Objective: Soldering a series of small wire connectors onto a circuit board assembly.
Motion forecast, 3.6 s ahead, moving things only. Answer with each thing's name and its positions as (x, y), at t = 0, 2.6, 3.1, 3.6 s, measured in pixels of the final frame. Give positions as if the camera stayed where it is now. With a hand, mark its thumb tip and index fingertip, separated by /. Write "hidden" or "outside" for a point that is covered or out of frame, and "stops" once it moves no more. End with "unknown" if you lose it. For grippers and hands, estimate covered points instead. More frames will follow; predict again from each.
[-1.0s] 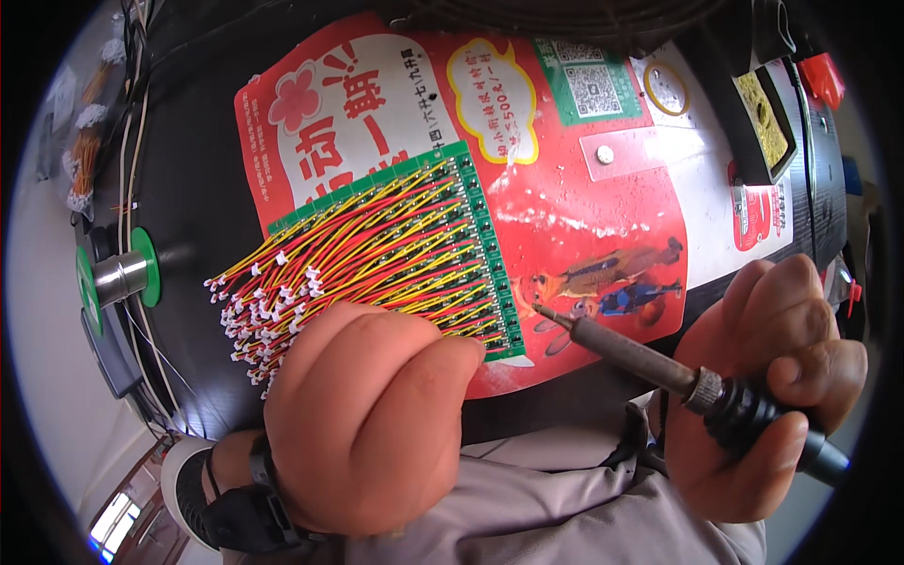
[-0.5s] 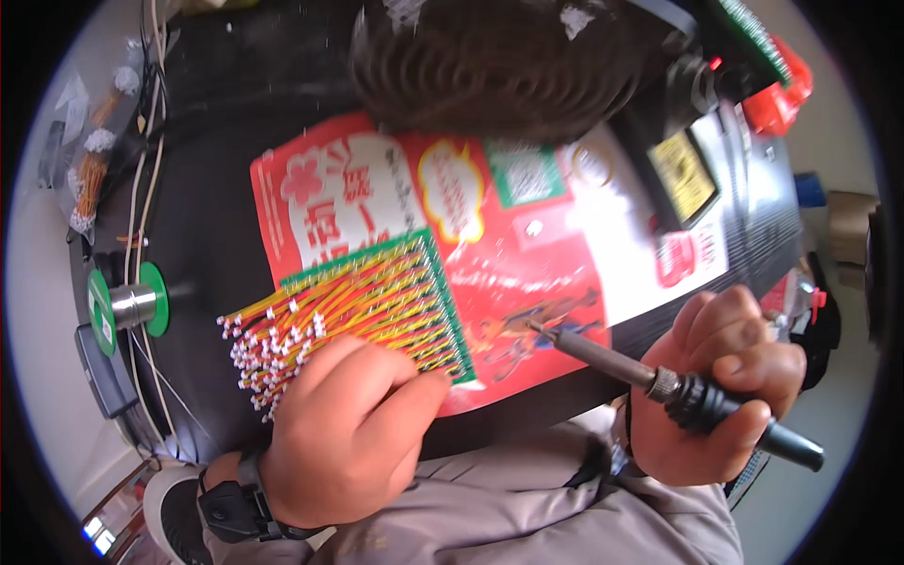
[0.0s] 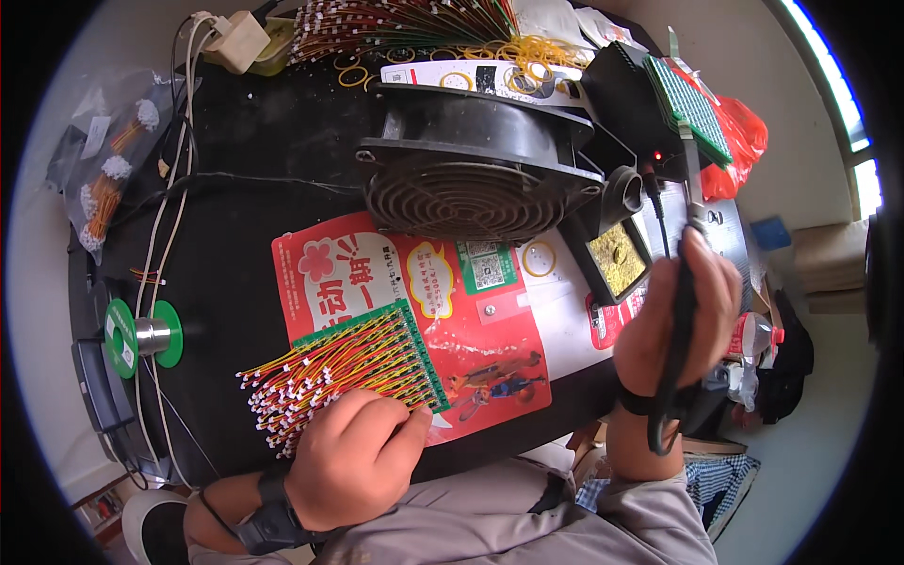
left hand: (404, 432)/(422, 418) (379, 454)/(359, 368) (340, 422)/(355, 380) (331, 417)/(344, 389)

